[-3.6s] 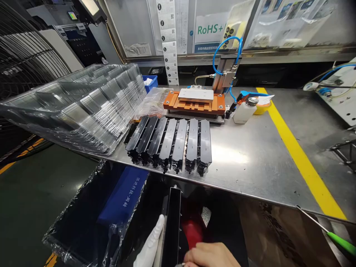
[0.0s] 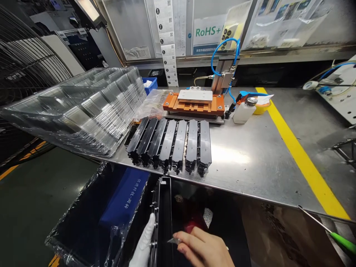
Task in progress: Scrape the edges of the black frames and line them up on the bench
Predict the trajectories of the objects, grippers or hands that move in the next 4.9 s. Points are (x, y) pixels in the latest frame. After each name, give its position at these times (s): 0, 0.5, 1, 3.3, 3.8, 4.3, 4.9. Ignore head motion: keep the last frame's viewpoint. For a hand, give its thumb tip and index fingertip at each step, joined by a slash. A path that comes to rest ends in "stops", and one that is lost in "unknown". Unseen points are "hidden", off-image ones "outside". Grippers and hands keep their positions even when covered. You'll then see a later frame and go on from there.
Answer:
black plastic frame: hidden hidden (140, 224) (175, 228) (172, 224) (168, 217) (155, 218)
metal scraper knife: (177, 242) (189, 241) (200, 241) (199, 240) (210, 232) (221, 236) (198, 241)

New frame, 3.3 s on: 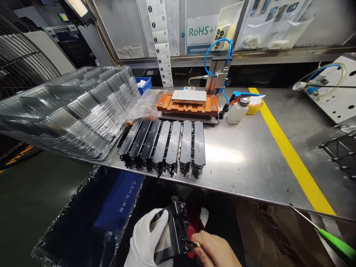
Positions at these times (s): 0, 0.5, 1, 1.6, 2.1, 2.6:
black plastic frame: (169, 234) (165, 229) (161, 222) (148, 224) (148, 224) (147, 229)
metal scraper knife: (193, 245) (204, 236) (215, 238) (192, 245) (203, 239) (203, 220)
left hand: (160, 243)/(165, 211) (158, 238)/(163, 209) (149, 231)/(161, 205) (146, 222)/(171, 206) (146, 228)/(172, 206) (147, 237)/(172, 215)
right hand: (194, 248)/(193, 256) (196, 239)/(197, 248) (212, 217)/(204, 221) (186, 233)/(183, 248) (196, 223)/(185, 219) (197, 224)/(189, 212)

